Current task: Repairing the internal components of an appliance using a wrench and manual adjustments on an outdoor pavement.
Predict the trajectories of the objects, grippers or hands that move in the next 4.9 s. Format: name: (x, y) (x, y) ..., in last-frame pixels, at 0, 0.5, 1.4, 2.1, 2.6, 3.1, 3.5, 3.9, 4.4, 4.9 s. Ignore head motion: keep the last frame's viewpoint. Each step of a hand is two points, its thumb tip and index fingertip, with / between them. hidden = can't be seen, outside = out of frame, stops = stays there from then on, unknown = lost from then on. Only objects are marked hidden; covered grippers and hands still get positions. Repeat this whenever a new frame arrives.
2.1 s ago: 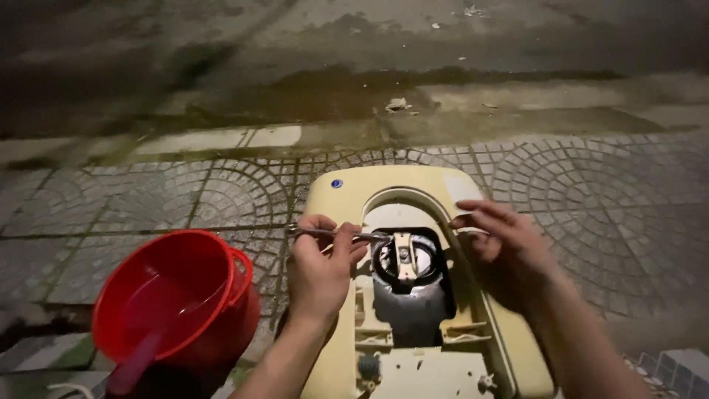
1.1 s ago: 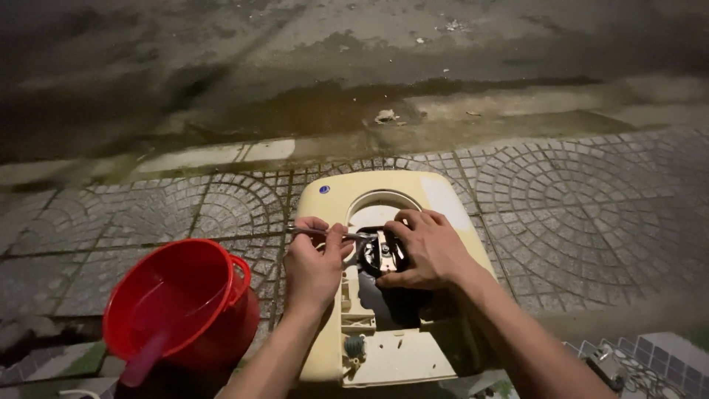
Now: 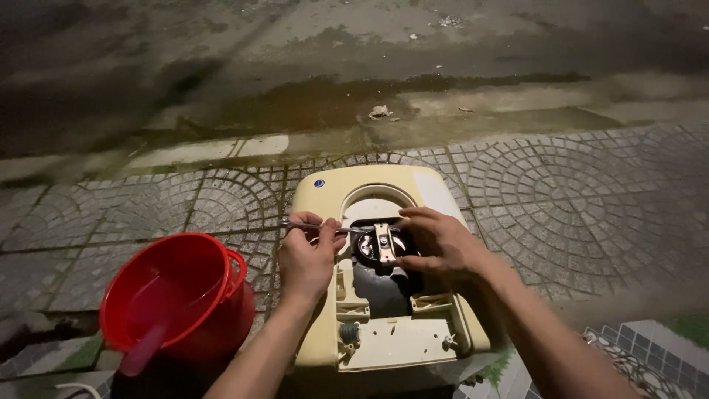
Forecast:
silver combination wrench: (325, 228) (326, 227) (342, 226) (375, 231) (369, 214) (397, 219) (397, 219) (377, 218) (337, 221) (335, 220)
left hand: (330, 219)/(322, 224) (331, 217)/(323, 223) (359, 219)/(348, 222) (391, 238)/(382, 233) (380, 230)/(383, 224) (387, 240)/(390, 225) (396, 239)/(393, 221) (376, 232)/(383, 224) (348, 213)/(339, 216) (342, 208)/(336, 214)
right hand: (400, 267)/(396, 226) (398, 275)/(400, 247) (377, 273)/(383, 223) (383, 270)/(383, 224) (381, 268)/(386, 230) (384, 269)/(396, 240) (385, 247)/(396, 232) (382, 242)/(388, 229) (377, 248)/(375, 239) (378, 241)/(384, 236)

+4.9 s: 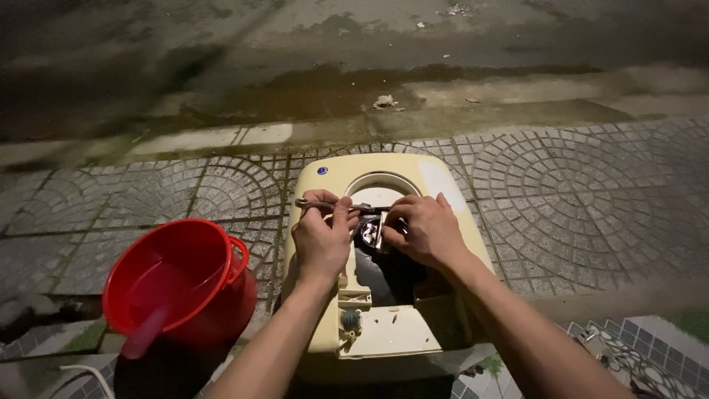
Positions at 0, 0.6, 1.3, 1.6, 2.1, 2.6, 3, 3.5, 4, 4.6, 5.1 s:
silver combination wrench: (338, 207) (335, 207) (367, 219) (395, 214) (385, 202) (388, 209) (366, 196) (380, 207) (368, 199) (321, 206) (331, 209)
left hand: (346, 196)/(339, 202) (345, 196)/(338, 202) (388, 220)/(375, 217) (405, 230)/(388, 215) (381, 217)/(381, 205) (402, 235)/(384, 213) (384, 211)/(375, 206) (386, 219)/(377, 215) (376, 217)/(379, 212) (328, 199)/(322, 201) (341, 201)/(334, 205)
right hand: (381, 230)/(387, 226) (380, 258)/(383, 208) (386, 259)/(382, 198) (388, 261)/(385, 203) (389, 260)/(396, 223) (390, 262)/(399, 241) (388, 264)/(397, 240) (379, 252)/(393, 221) (373, 257)/(387, 211) (373, 241)/(382, 217) (381, 231)/(384, 227)

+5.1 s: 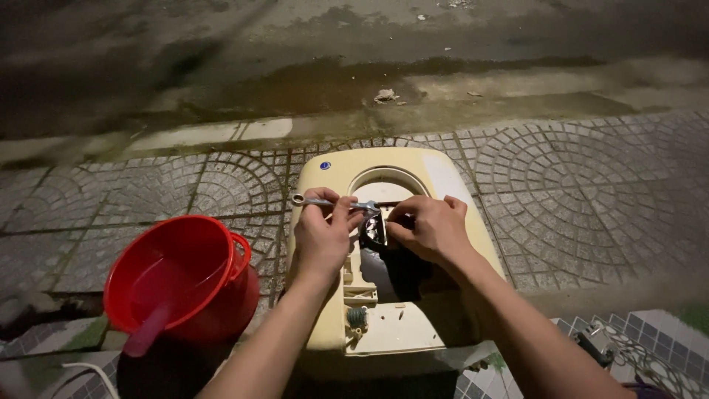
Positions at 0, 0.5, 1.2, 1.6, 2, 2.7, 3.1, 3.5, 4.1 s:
silver combination wrench: (336, 204) (360, 210) (376, 212) (365, 211) (396, 222) (379, 202) (376, 205) (398, 218) (371, 203)
left hand: (346, 195)/(338, 199) (381, 213)/(370, 212) (394, 226)/(385, 217) (386, 214)/(381, 215) (399, 240)/(392, 219) (385, 221)/(384, 222) (388, 218)/(388, 216) (402, 241)/(393, 219) (391, 214)/(388, 205)
right hand: (387, 225)/(389, 221) (386, 254)/(390, 192) (384, 255)/(394, 197) (382, 255)/(391, 201) (388, 257)/(391, 199) (383, 251)/(393, 207) (386, 255)/(391, 206) (389, 255)/(394, 202) (381, 253)/(391, 206)

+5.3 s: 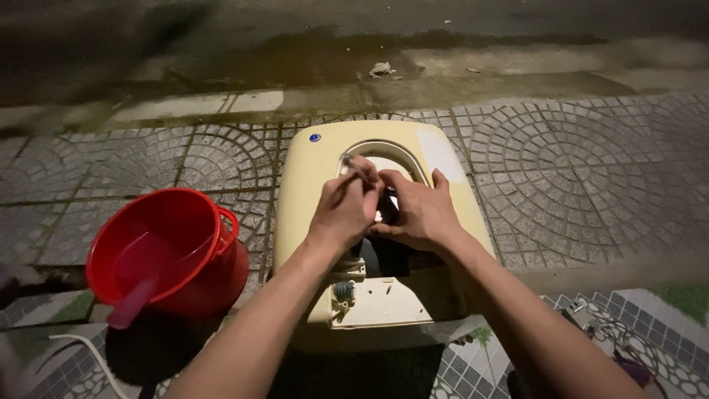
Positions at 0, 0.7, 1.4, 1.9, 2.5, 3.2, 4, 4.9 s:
silver combination wrench: (359, 171) (386, 183) (363, 171) (386, 179) (323, 163) (315, 166) (319, 167) (363, 171)
left hand: (375, 188)/(371, 184) (387, 201)/(378, 191) (377, 188)/(376, 183) (386, 191)/(380, 191) (353, 160)/(338, 163) (345, 155)/(334, 162) (354, 172)/(338, 166) (381, 194)/(375, 184)
right hand: (374, 230)/(382, 182) (380, 230)/(383, 178) (375, 230)/(382, 182) (384, 234)/(386, 184) (373, 231)/(381, 179) (377, 230)/(382, 182) (377, 229)/(377, 184) (378, 228)/(389, 200)

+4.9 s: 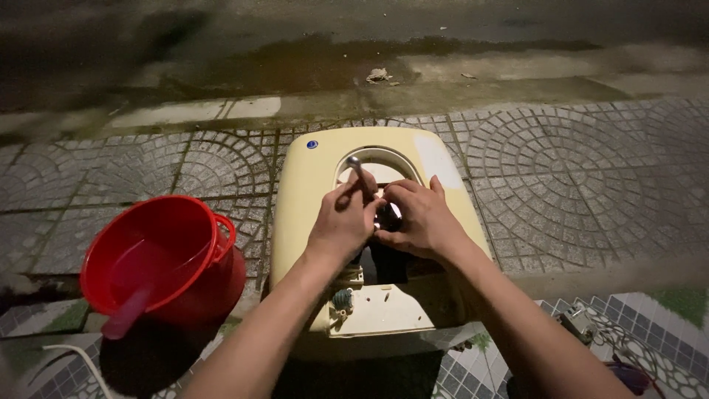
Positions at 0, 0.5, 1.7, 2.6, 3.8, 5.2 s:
silver combination wrench: (361, 177) (389, 203) (327, 175) (348, 179) (360, 182) (373, 187)
left hand: (380, 200)/(374, 191) (377, 212)/(383, 197) (360, 178)/(352, 179) (374, 194)/(370, 191) (370, 200)/(372, 200) (373, 201)/(376, 200)
right hand: (377, 234)/(387, 206) (377, 235)/(392, 207) (380, 213)/(377, 203) (382, 218)/(379, 177) (376, 240)/(379, 174) (378, 239)/(382, 172)

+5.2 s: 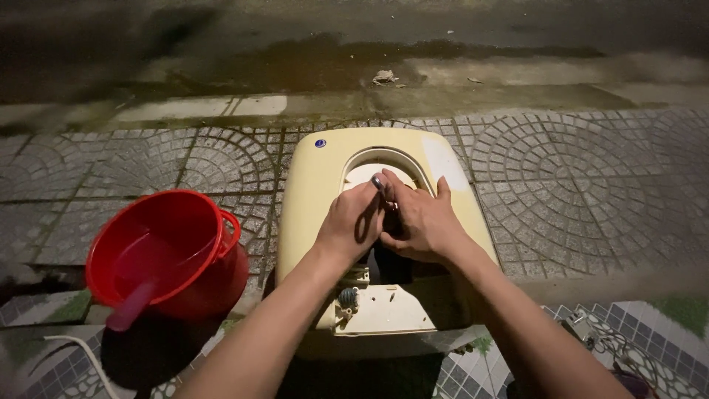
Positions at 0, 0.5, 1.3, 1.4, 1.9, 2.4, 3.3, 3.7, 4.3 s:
silver combination wrench: (380, 186) (393, 183) (390, 181) (390, 181) (388, 173) (375, 172) (331, 168) (319, 174) (320, 174)
left hand: (379, 201)/(382, 200) (382, 201)/(391, 196) (383, 203)/(387, 186) (382, 204)/(388, 187) (379, 206)/(387, 195) (386, 197)/(382, 193) (366, 174)/(359, 170) (349, 171)/(334, 172) (355, 175)/(342, 177)
right hand: (383, 238)/(389, 172) (383, 240)/(390, 185) (381, 241)/(391, 185) (383, 240)/(391, 187) (383, 238)/(391, 174) (382, 239)/(390, 174) (381, 231)/(390, 172) (384, 212)/(383, 203) (378, 225)/(379, 188)

